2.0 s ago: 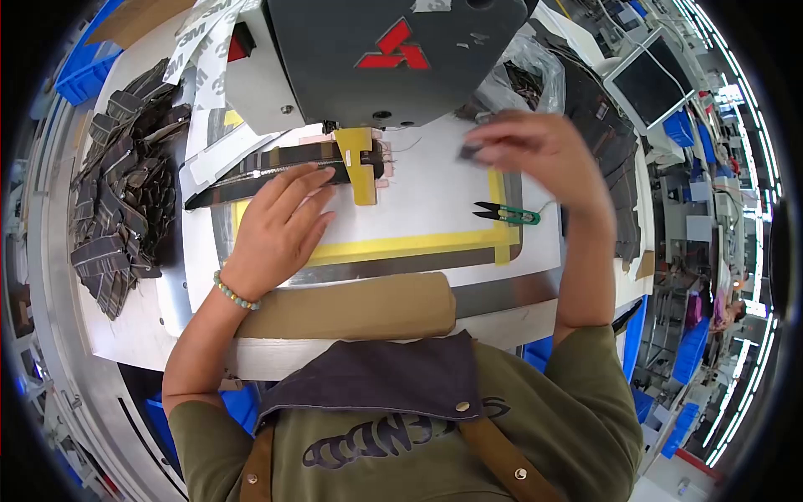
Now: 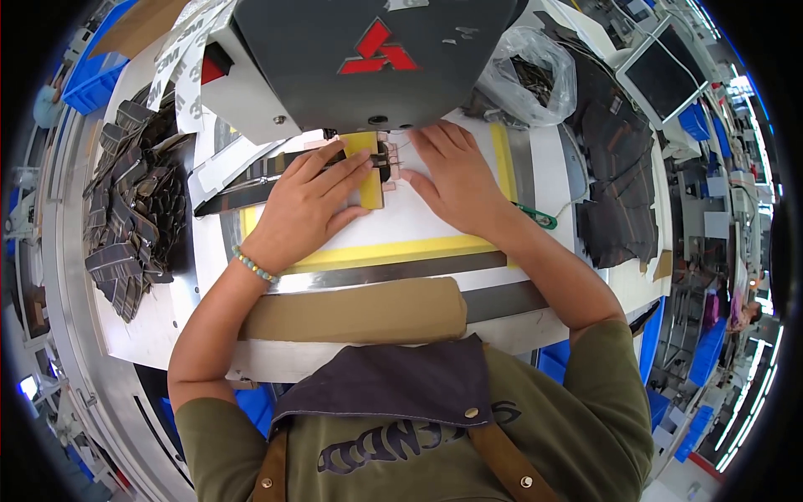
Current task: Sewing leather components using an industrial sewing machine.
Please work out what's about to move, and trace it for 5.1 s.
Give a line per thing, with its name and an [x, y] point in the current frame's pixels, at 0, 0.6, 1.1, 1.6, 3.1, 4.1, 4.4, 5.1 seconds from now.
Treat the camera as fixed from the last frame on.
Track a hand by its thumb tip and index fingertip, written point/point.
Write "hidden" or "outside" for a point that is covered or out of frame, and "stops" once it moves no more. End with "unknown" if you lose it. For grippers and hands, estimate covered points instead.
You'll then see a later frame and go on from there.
black, white and tan leather strap assembly: [251, 178] [251, 158] [256, 154] [294, 158] [372, 190] [376, 192] [368, 196] [368, 199]
left hand: [357, 212]/[368, 164] [374, 183]/[373, 139] [382, 183]/[384, 140] [282, 129]/[267, 106] [391, 230]/[397, 171] [385, 213]/[385, 164] [371, 210]/[382, 159] [367, 212]/[383, 164]
right hand: [414, 170]/[410, 133] [417, 152]/[416, 122] [425, 155]/[420, 122] [426, 165]/[422, 130] [401, 139]/[400, 134] [439, 160]/[413, 152] [432, 171]/[395, 164] [427, 173]/[399, 167]

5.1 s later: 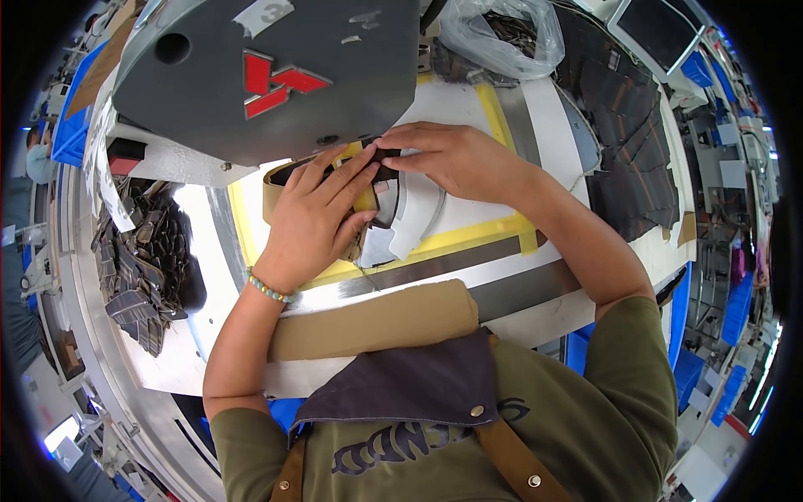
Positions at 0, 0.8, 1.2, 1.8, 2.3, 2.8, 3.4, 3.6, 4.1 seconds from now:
black, white and tan leather strap assembly: [361, 205] [362, 202] [357, 197] [356, 172] [353, 172] [355, 204] stops
left hand: [363, 218]/[370, 167] [341, 198]/[342, 164] [321, 191]/[341, 156] [312, 168]/[325, 139] [322, 165]/[328, 138] [336, 196]/[343, 164] [344, 208]/[349, 169] [349, 190]/[347, 168] [350, 158]/[340, 170]
right hand: [420, 166]/[388, 166] [420, 165]/[386, 168] [415, 158]/[385, 161] [401, 134]/[373, 131] [399, 131]/[382, 126] [408, 173]/[374, 168] stops

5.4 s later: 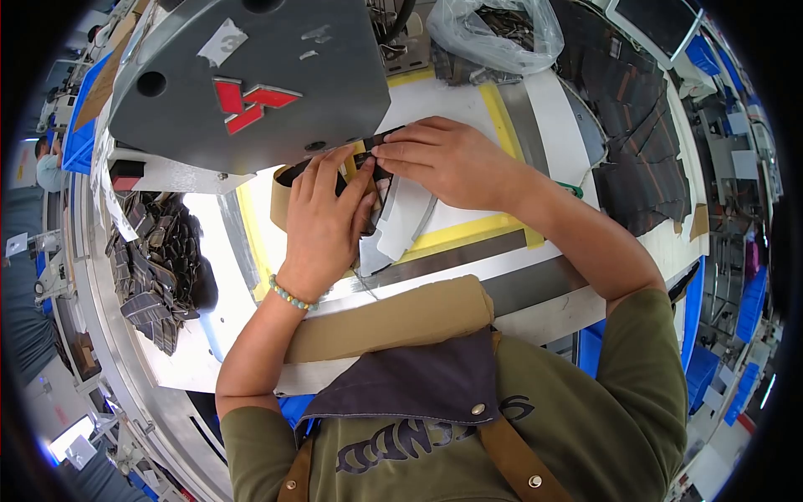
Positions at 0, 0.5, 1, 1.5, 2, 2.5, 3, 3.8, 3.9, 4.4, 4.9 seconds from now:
black, white and tan leather strap assembly: [364, 211] [364, 207] [364, 213] [364, 212] [364, 206] [365, 199] [365, 197] [364, 193] [364, 190] [363, 180] [359, 184]
left hand: [366, 197]/[371, 164] [381, 187]/[377, 143] [349, 199]/[335, 146] [358, 205]/[344, 148] [359, 202]/[341, 145] [358, 200]/[340, 143] [356, 198]/[341, 141] [354, 193]/[340, 141] [351, 191]/[340, 141] [333, 191]/[337, 143] [333, 192]/[340, 142]
right hand: [410, 175]/[382, 163] [408, 176]/[384, 165] [406, 175]/[384, 166] [407, 174]/[383, 165] [408, 166]/[382, 156] [409, 162]/[384, 152] [410, 159]/[386, 151] [409, 150]/[385, 141] [410, 148]/[384, 139] [403, 140]/[387, 135] [406, 146]/[385, 142]

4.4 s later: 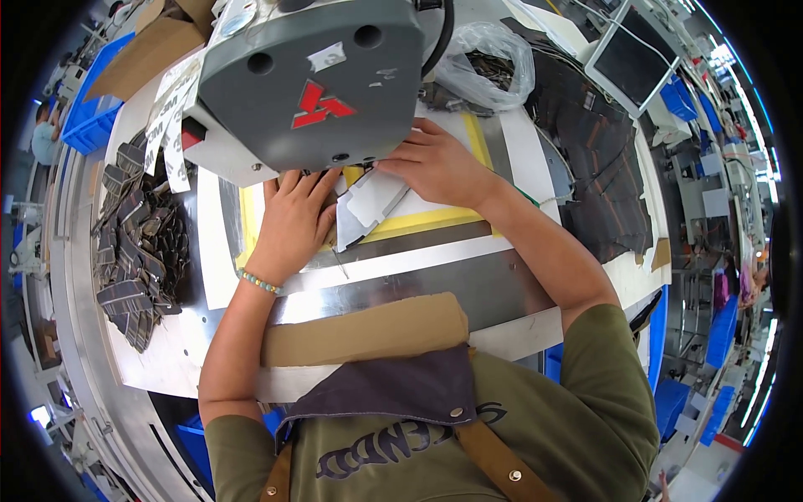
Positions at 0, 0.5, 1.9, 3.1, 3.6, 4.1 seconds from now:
black, white and tan leather strap assembly: [355, 203] [351, 206] [350, 222] stops
right hand: [395, 171]/[381, 165] [397, 177]/[379, 171] [398, 200]/[376, 180] stops

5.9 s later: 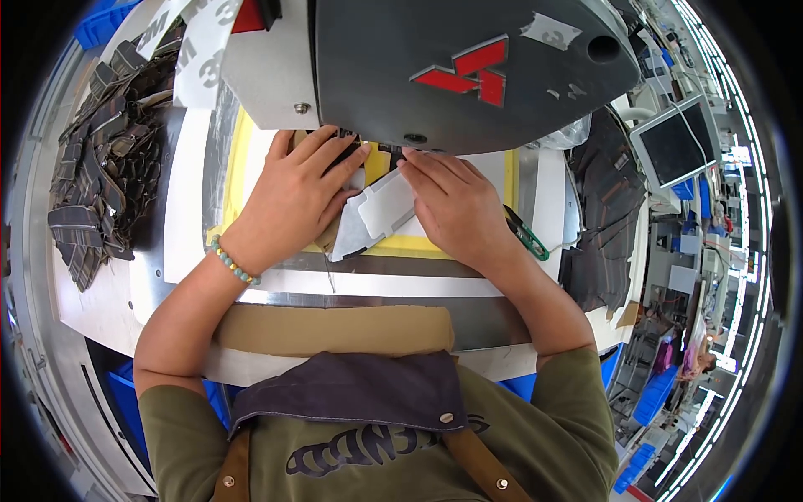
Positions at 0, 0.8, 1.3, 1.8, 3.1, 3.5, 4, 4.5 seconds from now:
black, white and tan leather strap assembly: [358, 201] [357, 200] [357, 202] [359, 204] [354, 202] [351, 199] [346, 284] [371, 275]
green thread snips: [526, 235] [526, 235] [526, 235] [526, 235] [526, 235] [517, 238] [508, 241] hidden
left hand: [344, 191]/[364, 148] [342, 191]/[360, 145] [350, 192]/[358, 145] [351, 194]/[355, 146] [337, 162]/[333, 128] [334, 150]/[325, 136] [310, 241]/[306, 227] [343, 235]/[344, 216]
right hand: [421, 195]/[406, 167] [421, 192]/[406, 164] [420, 196]/[405, 167] [419, 198]/[405, 169] [417, 196]/[404, 175] [404, 164]/[401, 140] [505, 242]/[502, 200] [427, 199]/[424, 169]

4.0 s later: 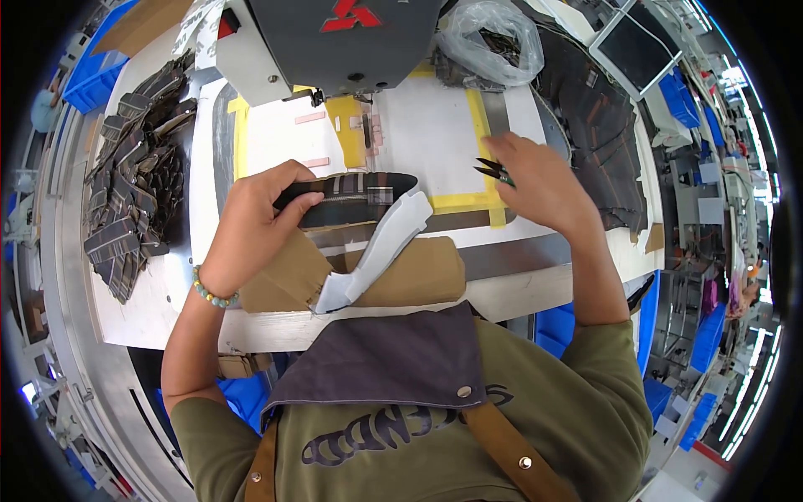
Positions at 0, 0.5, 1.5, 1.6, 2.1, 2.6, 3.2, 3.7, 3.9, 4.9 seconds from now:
black, white and tan leather strap assembly: [351, 232] [372, 219] [337, 200] [338, 208] [405, 199] [647, 338] hidden hidden hidden hidden
green thread snips: [499, 173] hidden hidden hidden [497, 138] stops
left hand: [313, 199]/[308, 189] [339, 188]/[337, 173] [319, 171]/[317, 151] [329, 174]/[328, 154] [323, 174]/[334, 133] [104, 155]/[102, 141] [101, 178]/[106, 160] [82, 171]/[83, 151] [143, 146]/[136, 133] [341, 259]/[317, 242]
right hand: [496, 173]/[481, 136] [407, 146]/[399, 124] [407, 148]/[410, 133] [420, 143]/[427, 129] [463, 198]/[450, 156] [713, 313]/[722, 310] [600, 151]/[604, 146] [585, 133]/[586, 125] [556, 136]/[557, 124] [396, 254]/[389, 222]

